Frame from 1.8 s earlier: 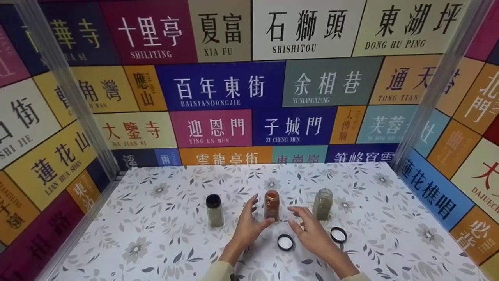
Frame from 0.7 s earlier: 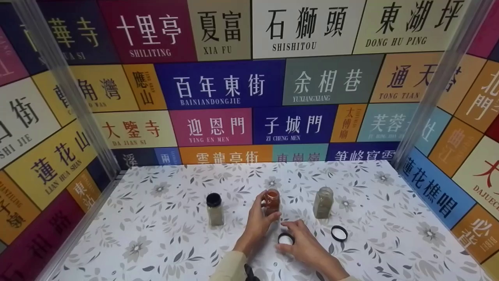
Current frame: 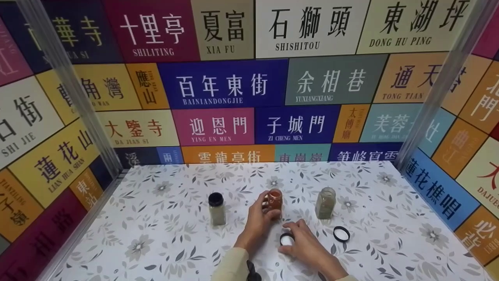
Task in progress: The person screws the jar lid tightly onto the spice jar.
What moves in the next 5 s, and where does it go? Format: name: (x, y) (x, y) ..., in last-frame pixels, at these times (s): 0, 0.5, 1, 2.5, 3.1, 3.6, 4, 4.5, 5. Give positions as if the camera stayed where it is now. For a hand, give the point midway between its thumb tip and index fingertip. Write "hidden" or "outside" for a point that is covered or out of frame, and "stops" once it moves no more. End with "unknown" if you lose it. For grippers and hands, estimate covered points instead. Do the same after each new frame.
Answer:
black jar lid: (286, 240) (285, 239) (280, 232) (276, 193) stops
right hand: (285, 234) (285, 238) (282, 231) (279, 187) (279, 185) (280, 186) (279, 188) stops

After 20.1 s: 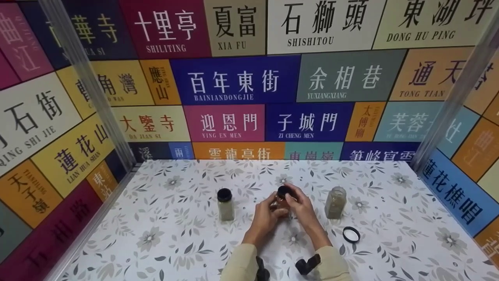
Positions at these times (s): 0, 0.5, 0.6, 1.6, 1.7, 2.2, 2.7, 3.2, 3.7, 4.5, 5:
right hand: (290, 185) (289, 186) (288, 186) (287, 184) (289, 183) (288, 185) (287, 185) (288, 185) (288, 184) (312, 183) (339, 181)

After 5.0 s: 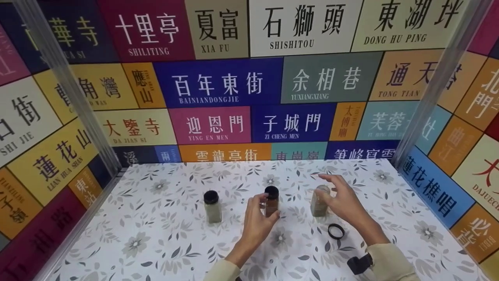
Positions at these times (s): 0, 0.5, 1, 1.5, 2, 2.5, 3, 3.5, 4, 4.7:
black jar lid: (336, 231) (336, 231) (336, 231) (336, 231) (336, 229) (334, 230) (334, 230) (335, 230) (333, 224) (346, 200)
left hand: (278, 200) (303, 204) (311, 203) (314, 198) (316, 193) (321, 192) (327, 195) stops
right hand: (322, 179) (342, 182) (349, 195) (342, 210) (334, 217) (333, 226) (334, 228) (333, 227) (335, 222) (342, 193)

